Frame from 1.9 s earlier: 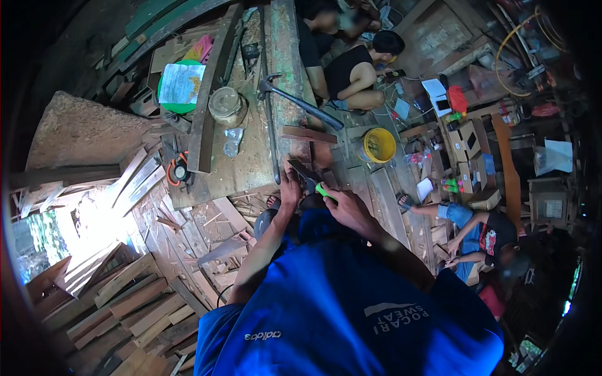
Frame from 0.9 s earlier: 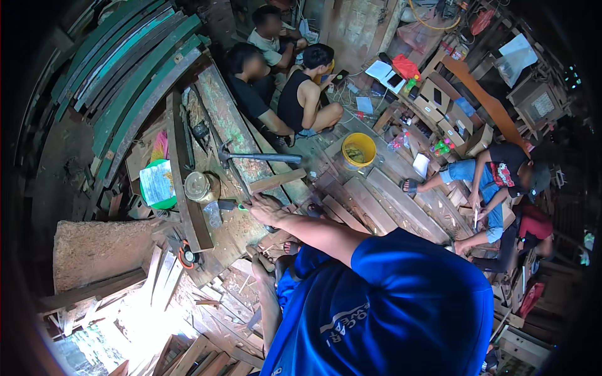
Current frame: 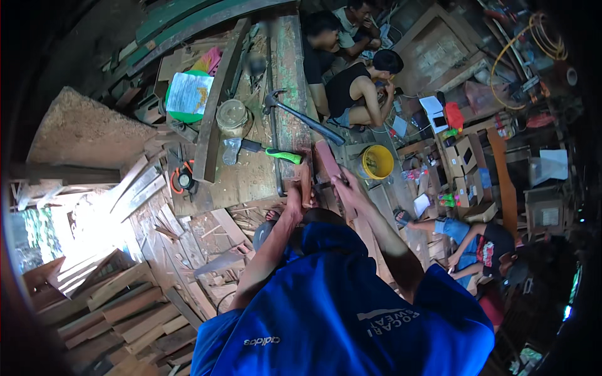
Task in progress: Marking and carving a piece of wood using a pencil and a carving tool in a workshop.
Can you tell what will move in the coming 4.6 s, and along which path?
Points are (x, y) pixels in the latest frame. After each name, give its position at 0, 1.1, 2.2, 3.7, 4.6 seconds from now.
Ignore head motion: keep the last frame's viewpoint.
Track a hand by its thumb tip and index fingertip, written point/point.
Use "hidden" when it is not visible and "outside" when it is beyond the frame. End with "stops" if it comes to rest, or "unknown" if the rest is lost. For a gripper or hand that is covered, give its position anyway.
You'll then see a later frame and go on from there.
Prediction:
rectangular sanding block: (329, 164) (312, 177) (312, 180) (298, 182) (288, 161)
small carved wooden piece: (306, 180) (306, 191) (306, 195) hidden (290, 184)
left hand: (299, 177)/(312, 183) (300, 184)/(307, 194) (301, 187)/(300, 189) (293, 188)/(296, 192) (289, 187)/(290, 190)
right hand: (335, 178)/(339, 162) (319, 185)/(314, 167) (320, 186)/(310, 169) (313, 187)/(319, 179) (297, 178)/(306, 171)

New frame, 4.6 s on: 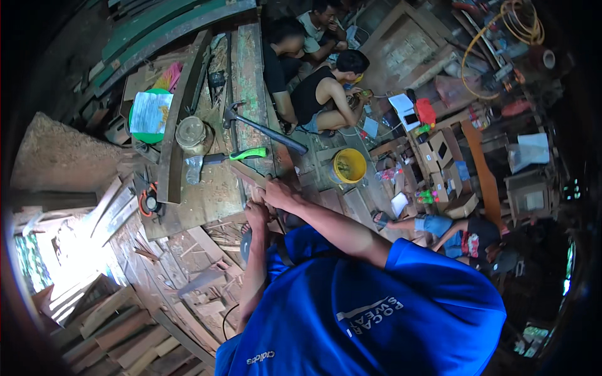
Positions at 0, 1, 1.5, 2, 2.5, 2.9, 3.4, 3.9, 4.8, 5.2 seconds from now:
rectangular sanding block: (250, 176) (234, 199) (234, 200) (228, 206) (235, 223) (270, 209) (272, 194) (247, 178) (261, 199) (248, 178)
small carved wooden piece: (256, 198) (221, 220) (219, 218) (219, 220) (228, 236) (224, 230) (251, 201) (250, 193) (254, 204) (256, 195)
left hand: (254, 201)/(256, 204) (239, 224)/(240, 226) (239, 224)/(237, 221) (238, 225)/(235, 221) (248, 239)/(244, 237) (235, 228)/(238, 229) (243, 198)/(254, 202) (254, 196)/(258, 201) stops
right hand: (260, 192)/(270, 184) (240, 229)/(243, 211) (241, 225)/(249, 211) (243, 228)/(246, 211) (256, 243)/(251, 225) (286, 229)/(280, 214) (287, 213)/(286, 195) (271, 197)/(266, 179) (273, 210)/(266, 192) (263, 195)/(257, 172)

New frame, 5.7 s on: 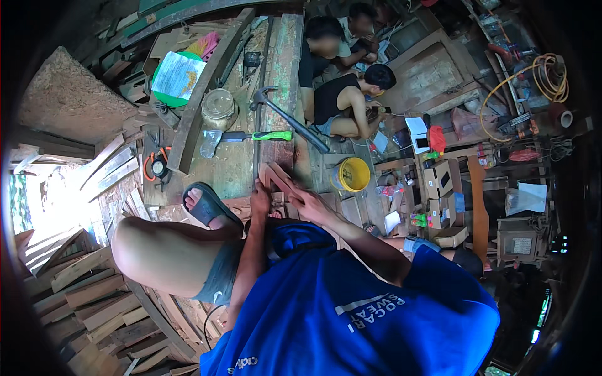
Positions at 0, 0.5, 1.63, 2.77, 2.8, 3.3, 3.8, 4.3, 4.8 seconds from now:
rectangular sanding block: (283, 181) (284, 181) (269, 165) (280, 150) (279, 152) (266, 173) (269, 173) (263, 159) (274, 181)
left hand: (257, 178)/(271, 194) (262, 176)/(269, 188) (264, 180)/(267, 191) (256, 181)/(257, 189) (256, 181)/(257, 189) (262, 181)/(261, 185) (261, 183)/(266, 189) (261, 182)/(267, 187) (259, 185)/(264, 193)
right hand: (291, 200)/(289, 179) (292, 194)/(290, 175) (276, 171)/(269, 156) (278, 160)/(278, 146) (280, 162)/(280, 148) (272, 184)/(273, 164) (276, 181)/(265, 165) (269, 179)/(262, 159) (274, 188)/(267, 170)

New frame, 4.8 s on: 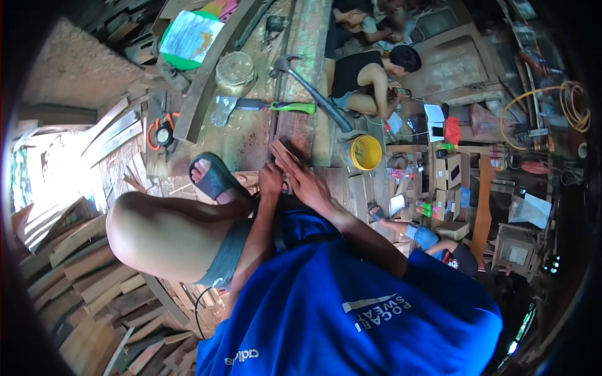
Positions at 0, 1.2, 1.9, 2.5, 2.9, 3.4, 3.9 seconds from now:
rectangular sanding block: (286, 159) (283, 151) (275, 148) (284, 138) (288, 160) (288, 157) (272, 132)
small carved wooden piece: hidden (279, 172) (272, 159) (276, 156) hidden hidden hidden
left hand: (268, 160)/(273, 168) (267, 160)/(282, 161) (271, 159)/(280, 165) (272, 151)/(280, 157) (274, 155)/(288, 152) (276, 158)/(284, 152) (270, 157)/(277, 159)
right hand: (285, 166)/(279, 147) (287, 163)/(281, 144) (285, 160)/(281, 141) (289, 152)/(288, 135) (295, 177)/(291, 155) (290, 166)/(285, 146) (275, 144)/(266, 127)

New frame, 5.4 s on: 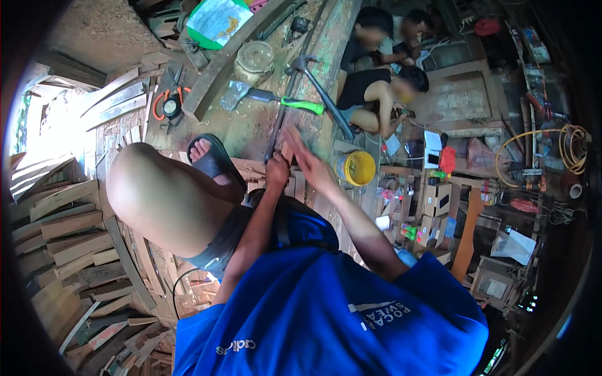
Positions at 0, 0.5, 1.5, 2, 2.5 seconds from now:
rectangular sanding block: (296, 146) (290, 132) (296, 122) (303, 148) (297, 136)
right hand: (300, 154)/(300, 134) (299, 150)/(298, 134) (300, 135)/(299, 118) (307, 163)/(308, 144) (297, 144)/(294, 127)

